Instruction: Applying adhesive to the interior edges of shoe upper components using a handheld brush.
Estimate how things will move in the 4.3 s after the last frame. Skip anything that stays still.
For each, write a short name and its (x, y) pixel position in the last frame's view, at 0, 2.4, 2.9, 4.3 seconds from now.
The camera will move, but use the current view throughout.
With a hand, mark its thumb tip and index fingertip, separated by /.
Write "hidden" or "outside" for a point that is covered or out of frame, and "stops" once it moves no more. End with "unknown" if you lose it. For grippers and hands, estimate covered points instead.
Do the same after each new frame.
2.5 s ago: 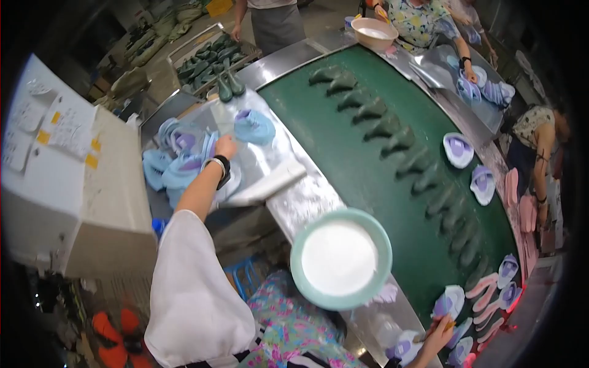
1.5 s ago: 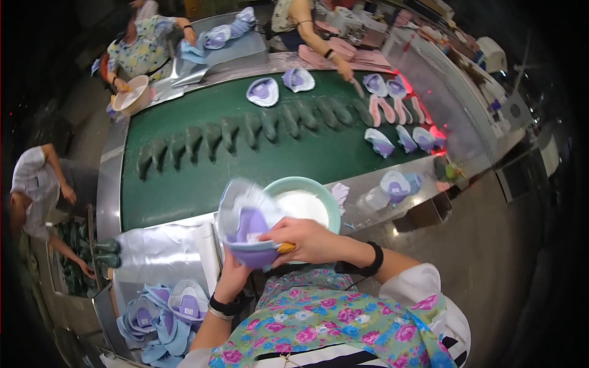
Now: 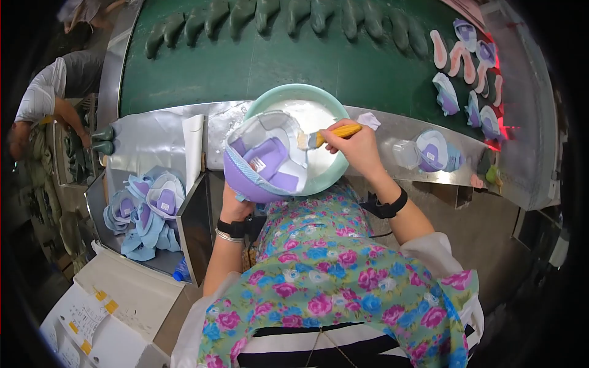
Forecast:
yellow-handled brush: (329, 135) (436, 104) (365, 128) (303, 141)
purple and blue shoe upper: (265, 158) (425, 91) (440, 92) (440, 92)
purple and blue shoe upper: (166, 196) (166, 196) (170, 199) (169, 170)
left hand: (249, 171)/(247, 156) (159, 235)/(151, 235) (162, 194)/(142, 196) (120, 198)/(106, 206)
right hand: (325, 132)/(328, 134) (427, 96)/(428, 96) (354, 115)/(368, 132) (283, 123)/(297, 136)

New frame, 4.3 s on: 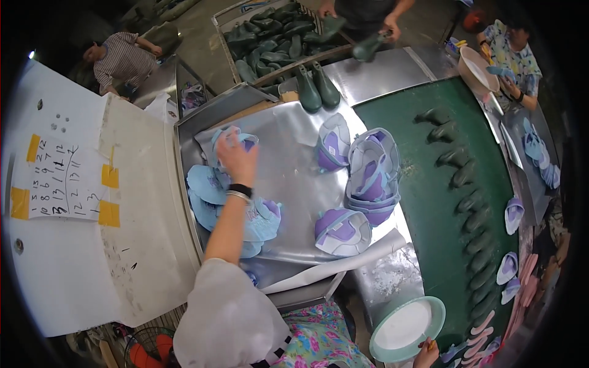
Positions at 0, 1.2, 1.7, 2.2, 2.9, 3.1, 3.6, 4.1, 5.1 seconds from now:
yellow-handled brush: (427, 345) (439, 353) outside (428, 355) (429, 340) (433, 342) (419, 366) (442, 366) outside
purple and blue shoe upper: (234, 147) (491, 248) outside outside (397, 349) (406, 355) (428, 343) (413, 356) (458, 349)
left hand: (256, 148)/(238, 129) (475, 213)/(472, 208) (416, 340)/(445, 318) (354, 344)/(359, 330) (367, 335)/(369, 325) (380, 337)/(385, 327) (402, 325)/(409, 305) (400, 328)/(401, 329) (440, 340)/(439, 336)
right hand: (432, 328)/(426, 338) (441, 342)/(456, 336) outside/(425, 366) (433, 352)/(428, 352) (427, 341)/(431, 336) (430, 346)/(434, 340) (422, 364)/(419, 364) outside/(442, 364) outside

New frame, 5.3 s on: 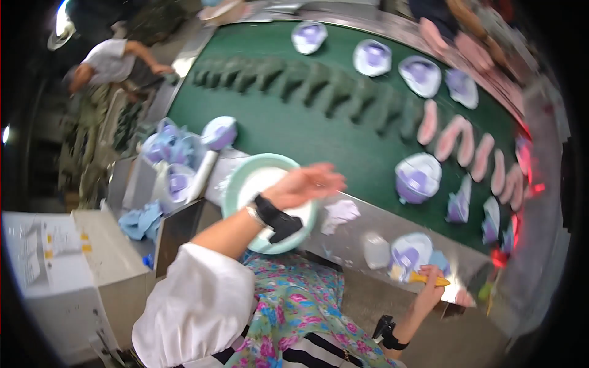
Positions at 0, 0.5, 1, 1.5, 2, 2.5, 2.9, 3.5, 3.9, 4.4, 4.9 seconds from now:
yellow-handled brush: (419, 277) (308, 221) (182, 226) (282, 216) (246, 207) (255, 227) (252, 212) (248, 213) (397, 284) (398, 268) (266, 215)
purple and blue shoe upper: (219, 132) (227, 127) (188, 187) (192, 252) (229, 219) (225, 202) (206, 193) (243, 247) (346, 195) (393, 177) (393, 177)
purple and blue shoe upper: (177, 183) (177, 183) (177, 183) (177, 183) (177, 183) (177, 183) (177, 183) (177, 183) (177, 183) (177, 183) (186, 195)
left hand: (319, 170)/(327, 168) (218, 140)/(217, 137) (189, 204)/(196, 184) (182, 258)/(193, 247) (216, 222)/(223, 214) (214, 206)/(221, 196) (197, 197)/(205, 187) (237, 235)/(244, 241) (331, 195)/(339, 196) (330, 212)/(343, 207) (172, 192)/(169, 188)
right hand: (433, 265)/(424, 270) (293, 207)/(300, 198) (178, 229)/(176, 214) (276, 211)/(283, 215) (245, 211)/(248, 202) (252, 223)/(257, 228) (247, 210)/(254, 213) (245, 220)/(248, 217) (405, 279)/(399, 282) (412, 263)/(404, 267) (257, 206)/(261, 204)

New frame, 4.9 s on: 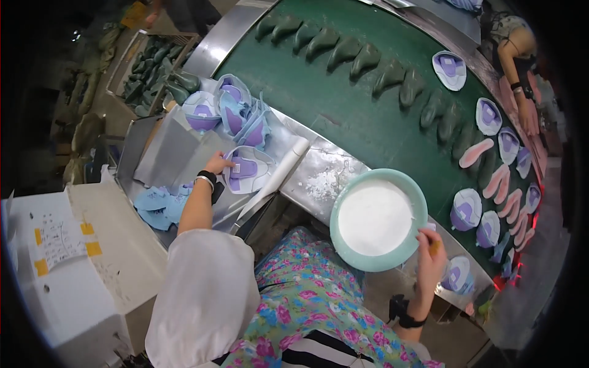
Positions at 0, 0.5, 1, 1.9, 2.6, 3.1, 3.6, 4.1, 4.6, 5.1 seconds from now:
yellow-handled brush: (433, 247) (307, 226) (397, 244) (424, 226) (425, 238) (370, 237) (453, 271) (466, 212) (459, 216) (312, 163)
purple and blue shoe upper: (247, 169) (313, 171) (303, 260) (359, 233) (347, 189) (329, 237) (375, 202) (452, 186) (464, 203) (473, 210)
purple and blue shoe upper: hidden hidden hidden hidden hidden hidden hidden hidden (240, 120) (223, 141)
left hand: (232, 163)/(224, 156) (267, 181)/(278, 164) (295, 259)/(311, 246) (353, 242)/(357, 215) (332, 208)/(335, 186) (342, 222)/(349, 228) (388, 212)/(394, 197) (374, 164)/(374, 139) (248, 145)/(242, 136) (205, 139)/(208, 138)
right hand: (424, 236)/(423, 233) (288, 228)/(301, 206) (400, 236)/(394, 237) (423, 232)/(424, 224) (424, 236)/(423, 238) (372, 248)/(373, 238) (449, 261)/(443, 259) (458, 215)/(461, 209) (456, 214)/(458, 216) (303, 165)/(308, 157)

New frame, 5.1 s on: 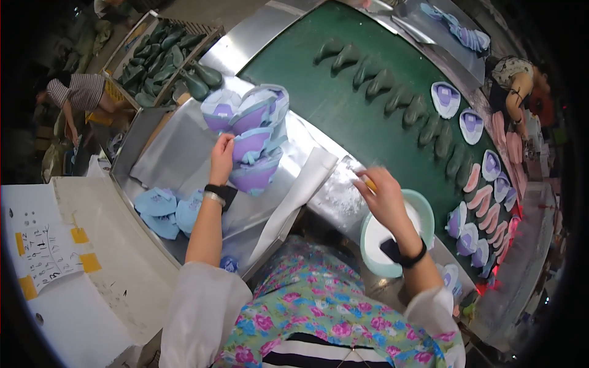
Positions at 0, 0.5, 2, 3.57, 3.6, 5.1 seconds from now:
yellow-handled brush: (368, 182) (262, 166) (386, 223) (408, 235) (413, 235) (419, 248)
purple and blue shoe upper: (252, 145) (245, 166) (368, 167) (366, 244) (366, 242) (358, 245)
left hand: (232, 141)/(236, 140) (245, 172)/(238, 159) (333, 173)/(336, 154) (358, 248)/(357, 233) (358, 245)/(357, 231) (372, 240)/(381, 226)
right hand: (360, 183)/(364, 176) (263, 180)/(268, 170) (377, 204)/(373, 197) (405, 238)/(408, 234) (410, 238)/(413, 234) (417, 255)/(418, 246)

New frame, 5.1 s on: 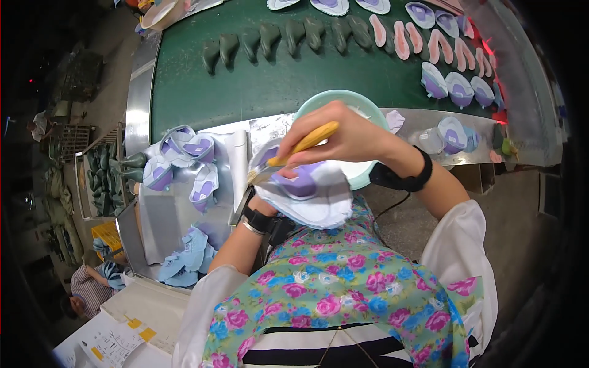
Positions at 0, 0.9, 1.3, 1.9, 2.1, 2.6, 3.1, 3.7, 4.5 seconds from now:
yellow-handled brush: (294, 149) (397, 80) (410, 73) (219, 209) (227, 214) (370, 141) (359, 128) (386, 139) (379, 139)
purple and blue shoe upper: (302, 184) (374, 71) (407, 77) (418, 75) stops
purple and blue shoe upper: (203, 187) (203, 187) (203, 187) (213, 187) (218, 205) (287, 230) (305, 177) (313, 150) (285, 147)
left hand: (297, 173)/(300, 153) (317, 94)/(304, 70) (182, 222)/(181, 230) (196, 213)/(191, 208) (213, 223)/(208, 210) (275, 238)/(278, 214) (297, 182)/(296, 174) (315, 154)/(307, 141) (276, 157)/(277, 156)
right hand: (299, 157)/(292, 148) (392, 91)/(393, 81) (404, 77)/(403, 70) (223, 215)/(215, 200) (226, 232)/(230, 218) (362, 134)/(366, 139) (358, 133)/(357, 127) (381, 134)/(385, 141) (375, 140)/(377, 139)

